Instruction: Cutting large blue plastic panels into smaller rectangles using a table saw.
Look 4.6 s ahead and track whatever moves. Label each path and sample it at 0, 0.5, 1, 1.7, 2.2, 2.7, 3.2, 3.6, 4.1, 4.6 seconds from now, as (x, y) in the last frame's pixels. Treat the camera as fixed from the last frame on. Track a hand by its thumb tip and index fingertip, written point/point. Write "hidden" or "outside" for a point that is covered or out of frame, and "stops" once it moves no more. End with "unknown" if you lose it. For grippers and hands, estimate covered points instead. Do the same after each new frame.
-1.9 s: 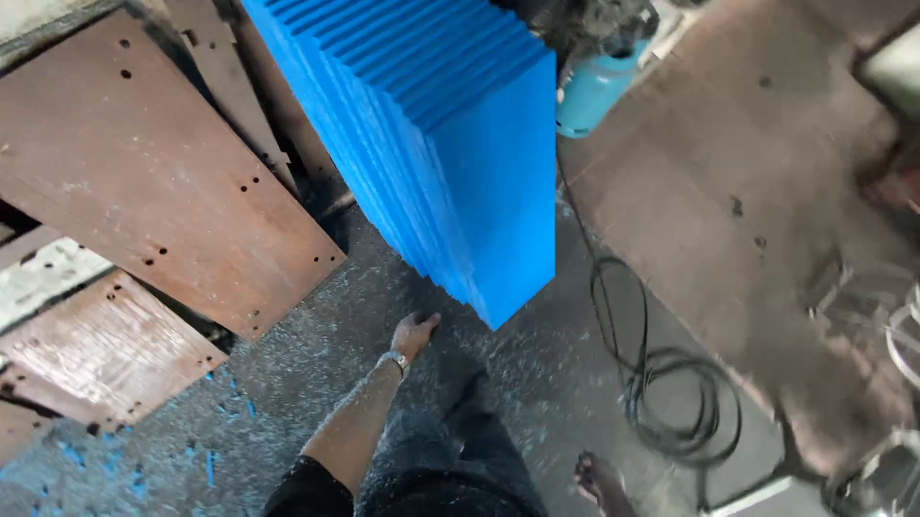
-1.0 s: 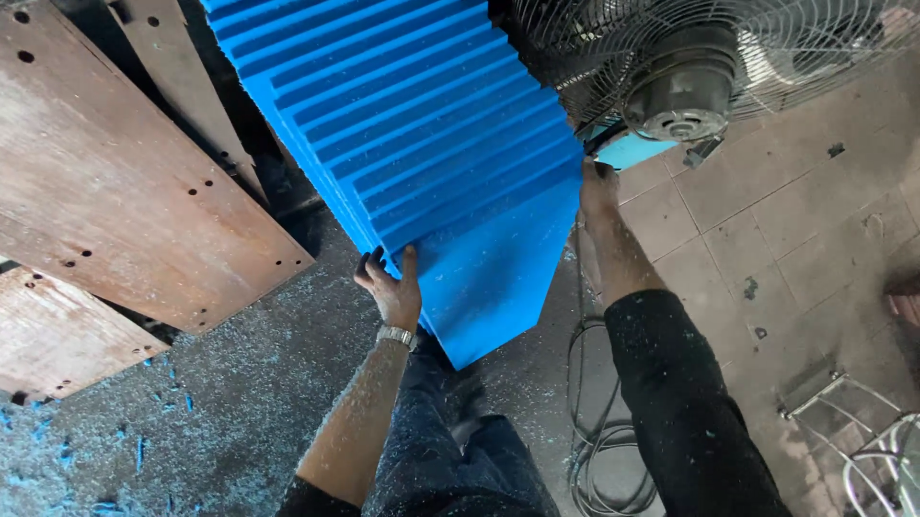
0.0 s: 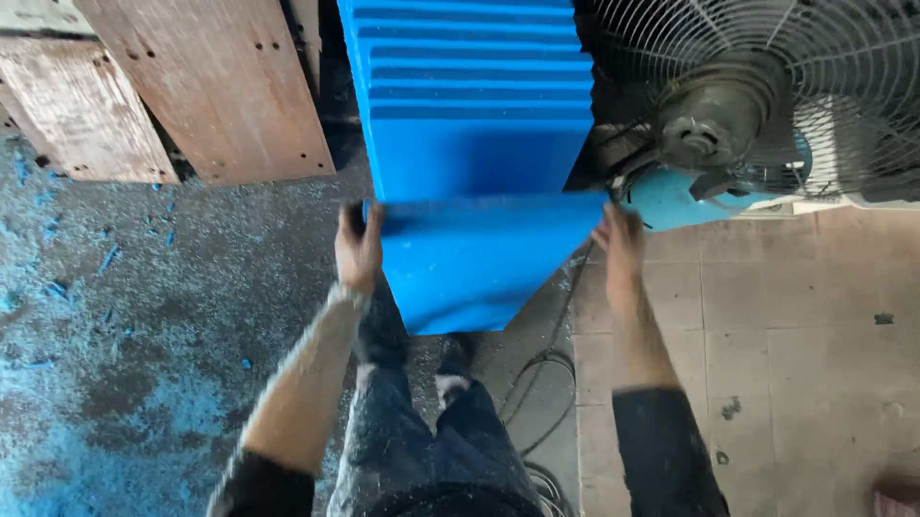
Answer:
large blue plastic panel: (482, 258) (480, 382) (318, 454) (240, 464) outside outside outside outside outside outside
left hand: (376, 208)/(367, 206) (342, 420)/(331, 391) (205, 507)/(239, 489) (78, 492)/(76, 485) unknown
right hand: (612, 213)/(613, 212) (620, 355)/(586, 354) (433, 444)/(409, 454) (408, 393)/(397, 398) (334, 406)/(322, 417) (78, 397)/(79, 421) outside outside outside outside

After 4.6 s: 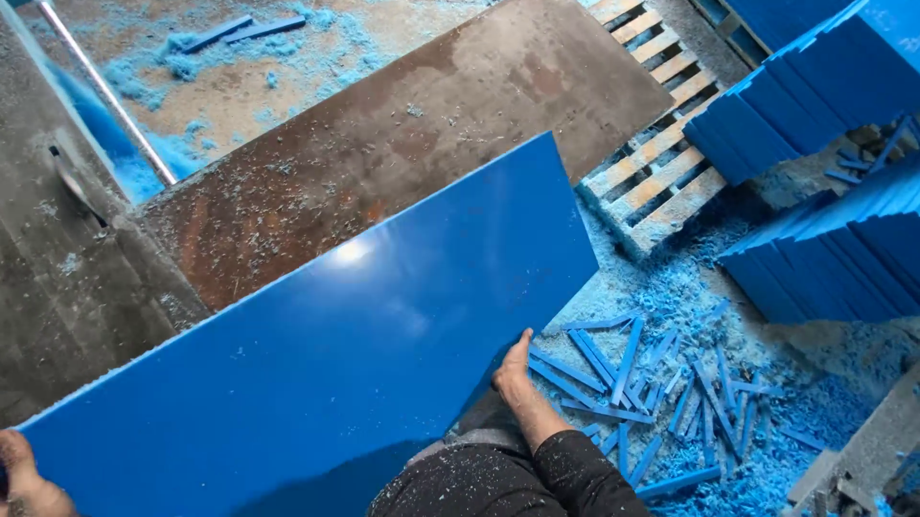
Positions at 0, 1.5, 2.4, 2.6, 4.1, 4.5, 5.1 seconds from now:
large blue plastic panel: (331, 366) (382, 117) (353, 72) stops
left hand: (29, 434)/(50, 427) (237, 237)/(218, 256) (546, 83)/(534, 93) (598, 48)/(585, 59) outside outside outside
right hand: (530, 331)/(503, 332) (460, 110)/(458, 130) (641, 114)/(636, 130) (680, 79)/(672, 93) unknown

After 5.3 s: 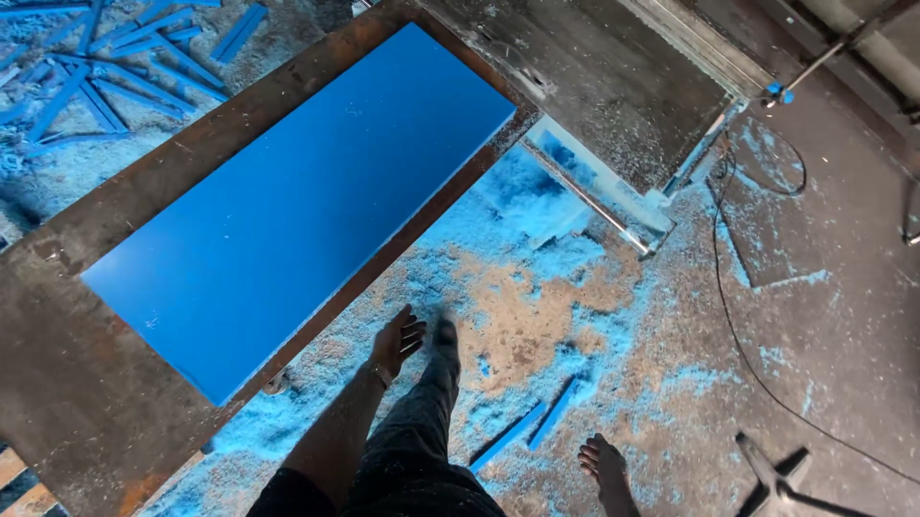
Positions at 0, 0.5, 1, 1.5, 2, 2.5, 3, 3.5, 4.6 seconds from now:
large blue plastic panel: (305, 208) (310, 211) (348, 222) (415, 284) (468, 290) (457, 321) (468, 266) (493, 204) (472, 218)
left hand: (408, 307)/(416, 317) (369, 244)/(392, 241) (404, 260)/(424, 258) (481, 344)/(486, 351) (348, 437)/(325, 451) (285, 472)/(269, 476) (312, 383)/(303, 415) (379, 292)/(358, 307) (485, 284)/(478, 292)
right hand: (594, 435)/(585, 445) (617, 362)/(613, 375) (604, 263)/(604, 276) (552, 252)/(556, 271) (582, 270)/(586, 300) (584, 271)/(586, 297) (601, 226)/(603, 241) (626, 177)/(635, 197) (693, 152)/(696, 173)

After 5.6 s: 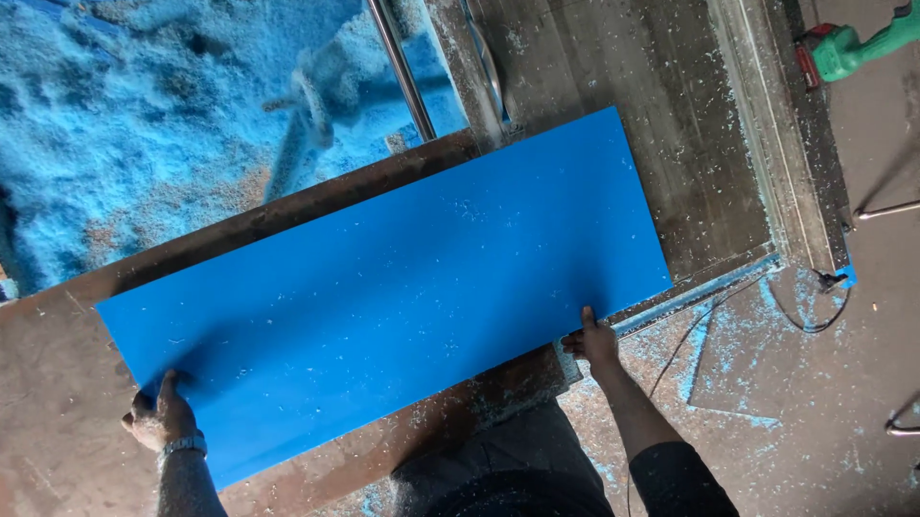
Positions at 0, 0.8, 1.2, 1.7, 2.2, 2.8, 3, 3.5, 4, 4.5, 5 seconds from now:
large blue plastic panel: (395, 287) (476, 240) (492, 228) (490, 216) (456, 247) (529, 221) (517, 222) (525, 219) (532, 222) (508, 233) (517, 228)
left hand: (171, 376)/(154, 391) (282, 320)/(251, 334) (292, 305)/(257, 317) unknown
right hand: (584, 308)/(571, 328) (673, 257)/(656, 276) (697, 230)/(694, 255) (714, 87)/(721, 77) (733, 278)/(721, 291) (728, 224)/(705, 245) (728, 221)/(706, 244) (728, 223)/(711, 241) (661, 279)/(694, 222) (653, 276)/(675, 212) (653, 278)/(674, 214)

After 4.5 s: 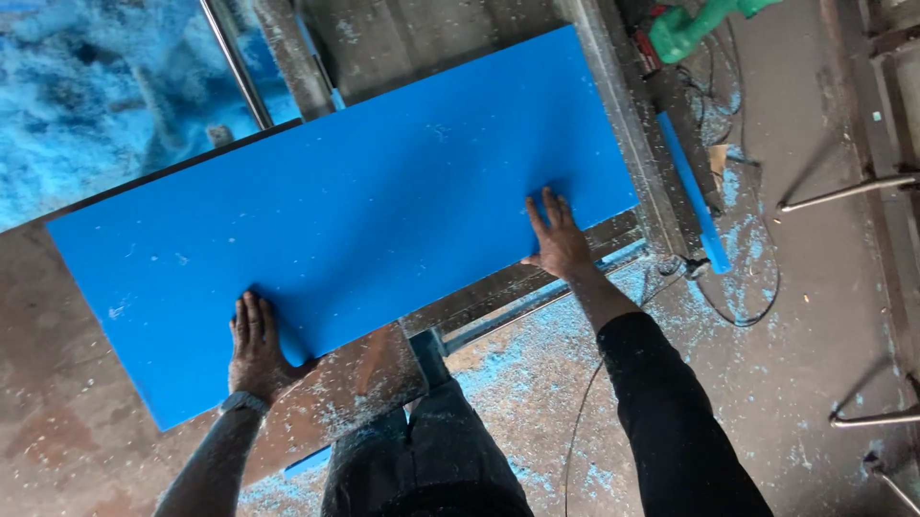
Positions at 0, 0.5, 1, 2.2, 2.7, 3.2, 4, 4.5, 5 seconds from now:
large blue plastic panel: (352, 223) (358, 216) (371, 217) (363, 210) (364, 200) (364, 194) (337, 189) (335, 189) (350, 181)
left hand: (320, 358)/(262, 300) (323, 357)/(261, 299) (323, 358)/(262, 303) (322, 350)/(261, 295) (319, 343)/(258, 289) (316, 339)/(255, 283) (310, 326)/(246, 269) stops
right hand: (522, 264)/(534, 196) (521, 266)/(529, 198) (522, 265)/(530, 200) (522, 257)/(532, 193) (519, 252)/(526, 187) (517, 246)/(524, 180) (512, 235)/(518, 168) (512, 232)/(519, 164) (513, 229)/(519, 159)

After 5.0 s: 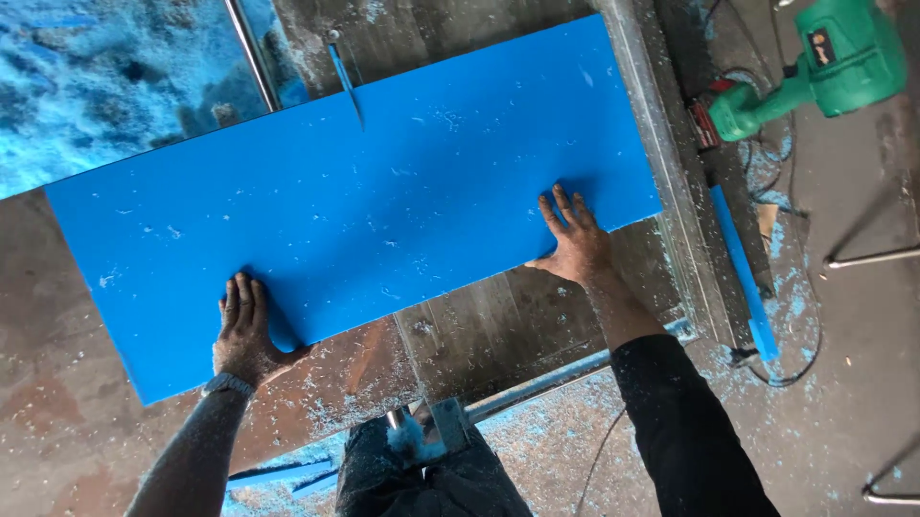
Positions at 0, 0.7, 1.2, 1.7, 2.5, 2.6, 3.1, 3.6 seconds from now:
large blue plastic panel: (367, 205) (371, 199) (371, 193) (358, 194) (378, 188) (377, 184) stops
rusty brown sliding saw table: (101, 366) (97, 377) (97, 374) (179, 415) (105, 396) (94, 393) (95, 397) (111, 395)
left hand: (311, 348)/(251, 285) (312, 347)/(251, 280) (309, 343)/(248, 277) (301, 339)/(239, 271) (306, 342)/(239, 270) (303, 341)/(237, 269) (301, 338)/(233, 266) (297, 336)/(230, 261)
right hand: (529, 267)/(541, 198) (531, 263)/(543, 191) (530, 260)/(542, 187) (522, 250)/(536, 179) (528, 253)/(540, 180) (527, 251)/(539, 178) (526, 247)/(537, 175) (524, 245)/(535, 171)

